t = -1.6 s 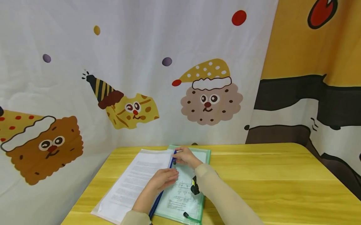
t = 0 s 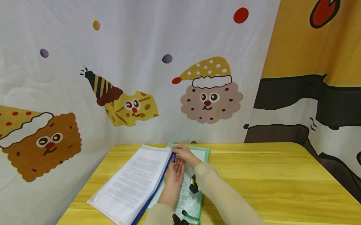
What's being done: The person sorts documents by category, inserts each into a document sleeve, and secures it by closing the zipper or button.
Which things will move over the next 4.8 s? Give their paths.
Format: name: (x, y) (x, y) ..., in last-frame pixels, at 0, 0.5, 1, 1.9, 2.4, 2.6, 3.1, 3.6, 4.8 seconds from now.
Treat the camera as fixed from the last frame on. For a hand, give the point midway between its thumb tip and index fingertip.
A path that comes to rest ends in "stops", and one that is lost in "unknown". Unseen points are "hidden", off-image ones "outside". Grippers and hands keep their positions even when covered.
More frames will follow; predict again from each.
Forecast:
left hand: (176, 161) (177, 163) (177, 167) (171, 168) (169, 169) (169, 170) (168, 173) (164, 181) (154, 196)

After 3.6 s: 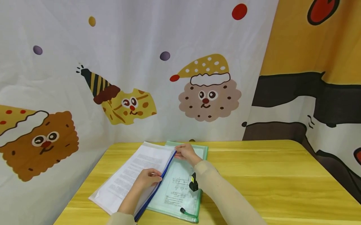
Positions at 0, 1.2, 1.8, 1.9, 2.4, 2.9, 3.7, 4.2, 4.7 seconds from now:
left hand: (162, 179) (152, 195) (147, 201) (147, 202) (144, 204) (134, 216) outside unknown

